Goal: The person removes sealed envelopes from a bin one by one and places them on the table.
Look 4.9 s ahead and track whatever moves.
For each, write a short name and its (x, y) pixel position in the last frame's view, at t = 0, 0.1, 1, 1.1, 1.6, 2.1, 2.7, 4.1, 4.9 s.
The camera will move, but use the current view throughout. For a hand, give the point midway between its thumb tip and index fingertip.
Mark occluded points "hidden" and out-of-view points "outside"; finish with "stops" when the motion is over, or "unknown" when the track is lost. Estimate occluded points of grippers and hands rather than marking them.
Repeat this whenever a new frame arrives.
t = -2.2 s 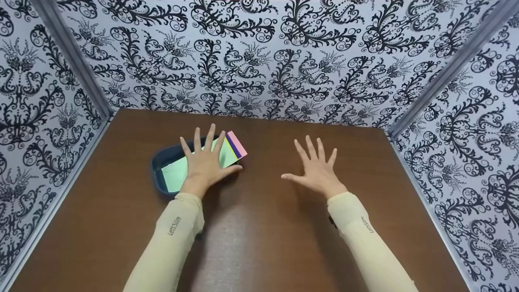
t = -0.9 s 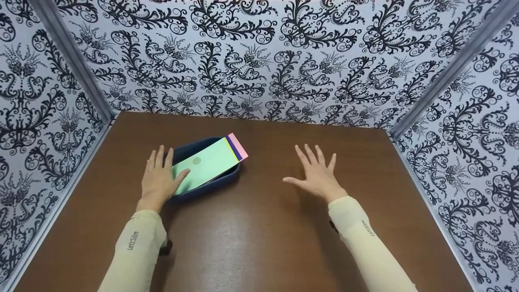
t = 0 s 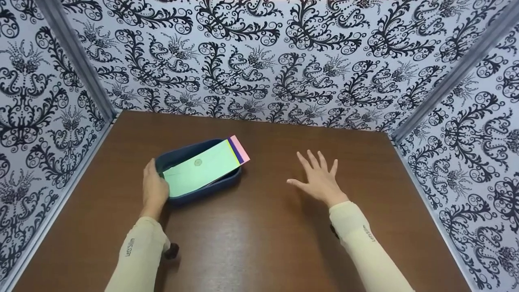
right hand: (294, 168) (294, 168) (275, 167) (271, 167) (256, 168) (243, 173) (233, 175) stops

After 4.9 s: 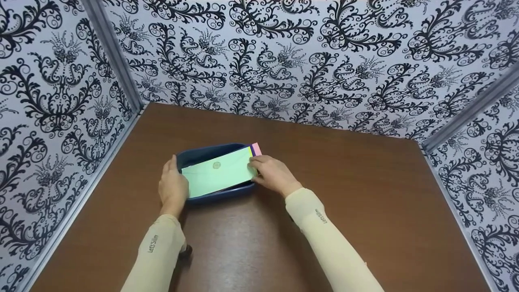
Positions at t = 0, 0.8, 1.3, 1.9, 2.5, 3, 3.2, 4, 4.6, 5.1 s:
light green envelope with gold seal: (219, 171) (219, 171) (216, 165) (217, 169) (218, 170) (220, 169) (221, 169) (227, 168) (233, 168) (240, 165)
right hand: (253, 174) (251, 173) (248, 166) (250, 162) (250, 167) (252, 167) (254, 166) (261, 167) (267, 167) (275, 165)

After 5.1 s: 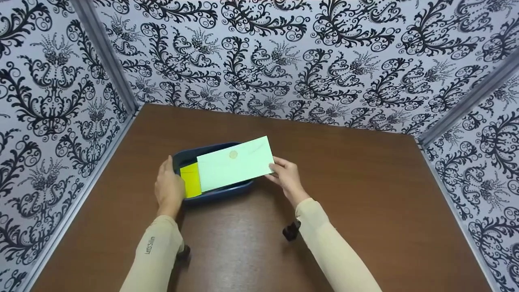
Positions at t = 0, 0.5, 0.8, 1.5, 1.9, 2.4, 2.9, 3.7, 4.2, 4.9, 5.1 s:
light green envelope with gold seal: (236, 164) (241, 162) (246, 161) (255, 156) (261, 153) (266, 151) (272, 150) (284, 146) (289, 140) (297, 137) (299, 136)
right hand: (271, 163) (277, 163) (281, 163) (291, 161) (297, 161) (303, 160) (309, 159) (320, 158) (324, 153) (331, 149) (332, 149)

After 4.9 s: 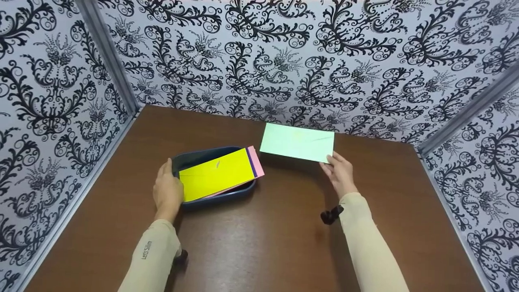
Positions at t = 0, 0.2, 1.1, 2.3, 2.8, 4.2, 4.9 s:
right hand: (331, 155) (332, 156) (325, 154) (328, 151) (332, 154) (342, 156) (337, 155)

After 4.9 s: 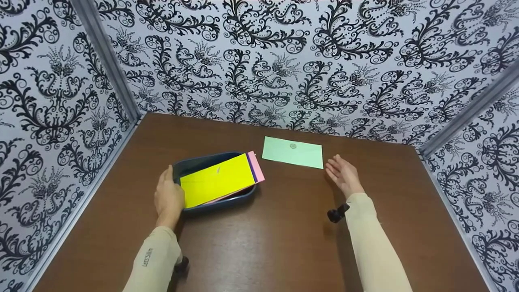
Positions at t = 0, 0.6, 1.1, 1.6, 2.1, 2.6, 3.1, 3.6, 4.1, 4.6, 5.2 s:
right hand: (337, 158) (332, 159) (328, 160) (326, 163) (323, 165) (320, 167) (319, 168) (315, 168) (312, 168) (309, 169) (305, 169)

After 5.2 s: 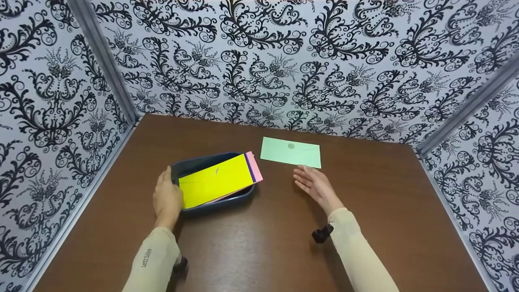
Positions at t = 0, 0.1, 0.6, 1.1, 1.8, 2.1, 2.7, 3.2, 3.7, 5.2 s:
right hand: (303, 169) (302, 169) (297, 170) (291, 172) (284, 175) (282, 176) (275, 177) (270, 179) (266, 181) (260, 178)

